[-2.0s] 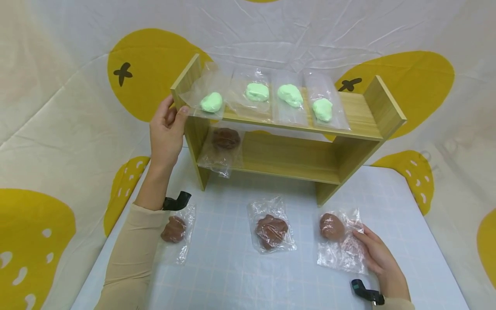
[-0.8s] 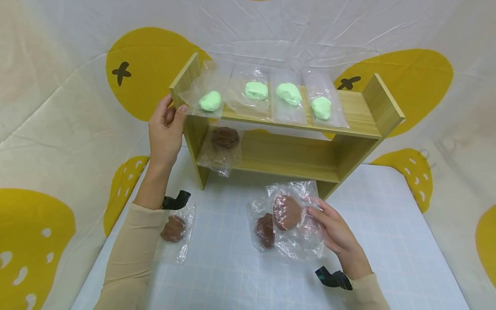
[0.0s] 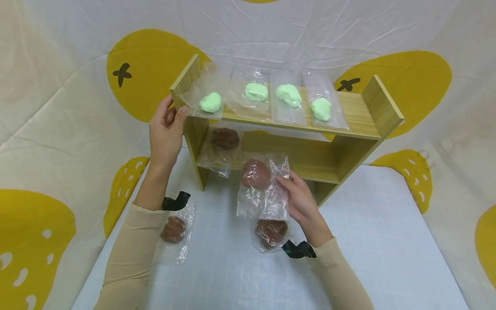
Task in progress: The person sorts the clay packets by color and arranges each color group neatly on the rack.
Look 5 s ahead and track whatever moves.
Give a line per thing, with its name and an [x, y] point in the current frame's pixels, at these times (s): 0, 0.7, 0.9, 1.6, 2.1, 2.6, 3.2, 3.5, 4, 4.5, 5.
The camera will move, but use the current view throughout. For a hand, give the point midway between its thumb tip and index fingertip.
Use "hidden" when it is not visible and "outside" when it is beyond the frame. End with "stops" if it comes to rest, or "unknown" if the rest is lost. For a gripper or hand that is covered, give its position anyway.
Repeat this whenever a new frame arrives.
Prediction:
brown clay packet: [260, 181] [256, 161] [252, 160] [253, 163] [253, 162] [253, 154] [252, 150] stops
right hand: [277, 171] [274, 154] [272, 154] [278, 176] [268, 185] [272, 171] [273, 164] [277, 169] [277, 181] [279, 175] [282, 181]

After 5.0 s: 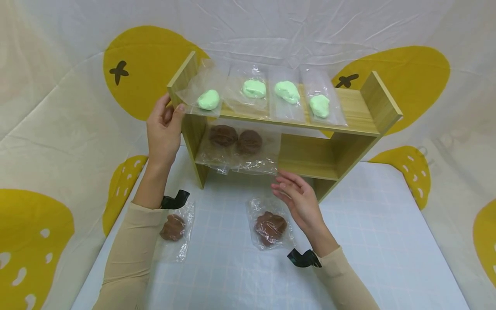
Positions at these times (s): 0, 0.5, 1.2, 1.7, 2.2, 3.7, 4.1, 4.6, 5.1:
right hand: [281, 179] [286, 188] [292, 200] [291, 210] [283, 218] [277, 223] [278, 222] [277, 231] [279, 232]

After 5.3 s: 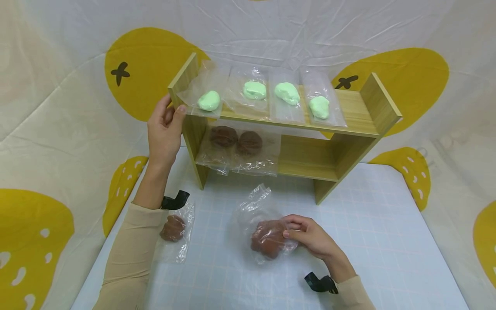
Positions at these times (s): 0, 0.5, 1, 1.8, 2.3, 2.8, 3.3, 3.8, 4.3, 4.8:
brown clay packet: [267, 232] [276, 215] [284, 176] [278, 158] [279, 159] [279, 160] [276, 156] [275, 151] stops
right hand: [281, 233] [292, 216] [298, 180] [291, 163] [293, 174] [292, 182] [292, 177] [292, 169] [294, 167] [298, 177]

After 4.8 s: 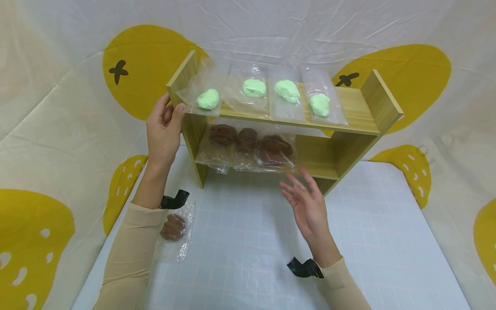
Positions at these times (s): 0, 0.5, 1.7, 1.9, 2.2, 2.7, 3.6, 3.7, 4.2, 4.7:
brown clay packet: [174, 228] [174, 228] [174, 228] [174, 228] [174, 228] [172, 231] [190, 223] [193, 223] [201, 224] [201, 222]
right hand: [299, 176] [281, 189] [218, 197] [208, 200] [195, 202] [189, 209] [212, 206] [215, 207] [223, 209] [219, 210]

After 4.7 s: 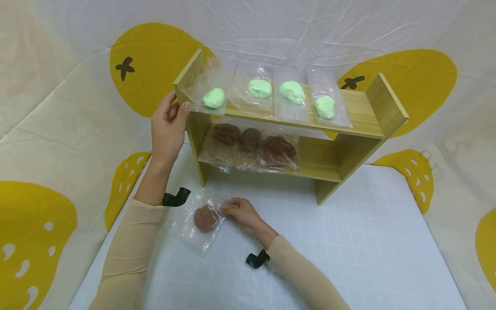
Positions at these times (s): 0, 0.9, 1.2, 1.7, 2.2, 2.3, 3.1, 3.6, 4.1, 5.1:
brown clay packet: [204, 220] [211, 214] [212, 214] [222, 219] [243, 223] [251, 224] [283, 203] [298, 182] [308, 169] [315, 174]
right hand: [221, 209] [218, 208] [216, 212] [227, 213] [249, 217] [257, 218] [297, 198] [313, 176] [323, 166] [333, 174]

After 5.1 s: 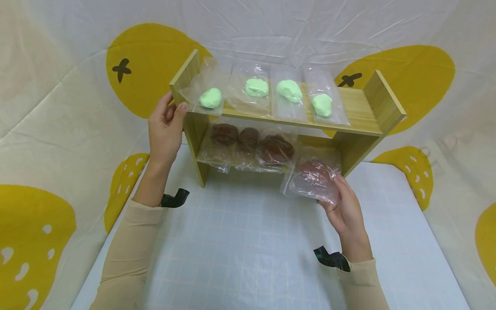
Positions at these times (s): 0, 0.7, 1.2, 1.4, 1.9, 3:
brown clay packet: [313, 173] [317, 170] [317, 167] [317, 168] [317, 163] [316, 156]
right hand: [332, 172] [334, 180] [332, 180] [326, 188] [324, 183] [324, 176]

